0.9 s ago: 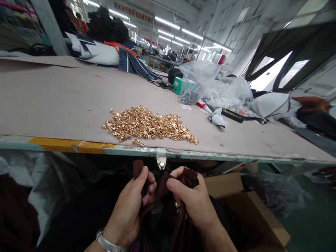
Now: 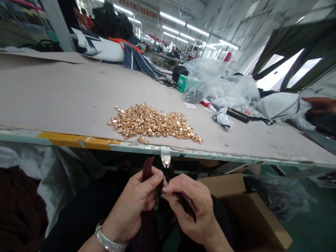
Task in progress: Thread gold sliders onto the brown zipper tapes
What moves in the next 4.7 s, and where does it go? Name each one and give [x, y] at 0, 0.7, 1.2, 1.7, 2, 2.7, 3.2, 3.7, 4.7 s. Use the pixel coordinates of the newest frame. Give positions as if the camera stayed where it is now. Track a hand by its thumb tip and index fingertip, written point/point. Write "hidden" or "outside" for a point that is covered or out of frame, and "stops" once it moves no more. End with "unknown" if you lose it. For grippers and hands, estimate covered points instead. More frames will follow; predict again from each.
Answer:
bunch of brown zippers with gold sliders: [186, 208] [180, 201] [178, 198] [175, 196] [181, 195] [179, 182] [171, 179] [180, 188] [172, 199]
brown zipper tape: [160, 190] [163, 185] [162, 183] [161, 183] [164, 185] [163, 183] hidden hidden hidden
brown zipper tape: [148, 169] [144, 162] [146, 160] [147, 157] [151, 164] [152, 159] [133, 160] [135, 159] [145, 164]
left hand: [164, 172]/[161, 184] [164, 167]/[158, 178] [167, 165]/[160, 175] [167, 162]/[161, 171] [164, 165]/[161, 175] [171, 163]/[168, 168] [148, 160]/[152, 166] [145, 158]/[155, 166] [151, 168]/[163, 170]
right hand: [170, 195]/[166, 195] [173, 168]/[178, 177] [170, 167]/[174, 177] [169, 164]/[171, 173] [169, 159]/[172, 168] [166, 146]/[173, 154] [146, 142]/[152, 148] [161, 156]/[161, 156] [150, 207]/[150, 199]

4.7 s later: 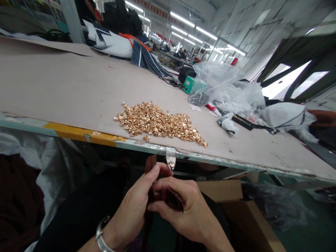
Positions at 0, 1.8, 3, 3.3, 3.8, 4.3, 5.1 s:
bunch of brown zippers with gold sliders: [176, 202] [200, 197] [186, 213] [185, 211] [183, 206] [188, 205] [190, 189]
brown zipper tape: [153, 195] [175, 186] [169, 196] [170, 194] [170, 191] [170, 191] hidden
brown zipper tape: [151, 164] [157, 174] [150, 159] [150, 158] [151, 156] [155, 166] [151, 169]
left hand: [157, 168]/[168, 171] [173, 184]/[166, 188] [172, 167]/[164, 178] [174, 164]/[167, 175] [173, 163]/[168, 172] [171, 165]/[165, 181] [170, 170]/[167, 181]
right hand: [154, 208]/[153, 200] [175, 186]/[174, 184] [177, 170]/[182, 178] [176, 167]/[180, 177] [176, 163]/[178, 173] [174, 157]/[178, 167] [167, 161]/[183, 162]

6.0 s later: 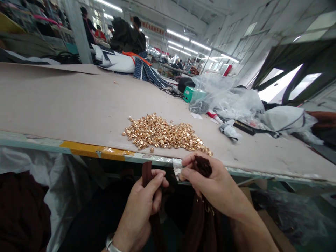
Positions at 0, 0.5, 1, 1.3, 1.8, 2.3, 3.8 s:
bunch of brown zippers with gold sliders: [204, 210] [196, 215] [208, 228] [208, 240] [205, 229] [198, 236] [193, 215]
brown zipper tape: [147, 174] [152, 176] [171, 195] [181, 202] [179, 211] [179, 205] [180, 193]
left hand: [164, 173]/[166, 176] [169, 176]/[168, 180] [181, 198]/[184, 217] [191, 208]/[192, 219] [179, 192]/[175, 208] [179, 189]/[175, 197] [182, 178]/[177, 187]
right hand: [182, 168]/[182, 168] [181, 175]/[185, 172] [187, 188]/[188, 186] [188, 197]/[189, 203] [188, 212]/[183, 210] [185, 194]/[185, 199] [184, 176]/[186, 187]

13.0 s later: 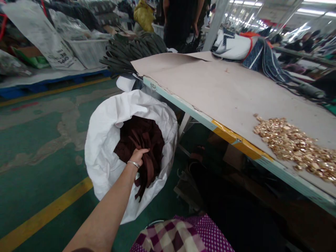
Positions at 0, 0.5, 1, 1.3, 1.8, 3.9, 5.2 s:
bundle of plain brown zipper tapes: [145, 160] [142, 155] [141, 155] [140, 157] [143, 156] [139, 151] [118, 166]
left hand: [146, 144]/[147, 143] [142, 143]/[145, 142] [143, 147]/[146, 146] [140, 144]/[143, 143] [132, 140]/[135, 139] [138, 144]/[142, 142] [115, 143]/[118, 143]

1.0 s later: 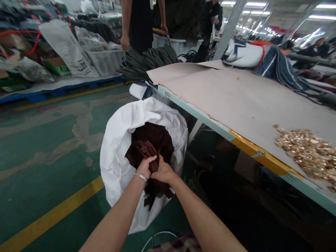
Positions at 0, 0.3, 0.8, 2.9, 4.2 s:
bundle of plain brown zipper tapes: [152, 161] [151, 163] [154, 161] [152, 157] [132, 172]
left hand: [155, 152]/[157, 152] [152, 149]/[153, 148] [144, 145]/[146, 144] [151, 150]/[154, 147] [129, 148]/[132, 148]
right hand: [152, 176]/[159, 154] [156, 178]/[154, 160] [158, 171]/[162, 158] [158, 157]/[159, 152] [163, 173]/[164, 168]

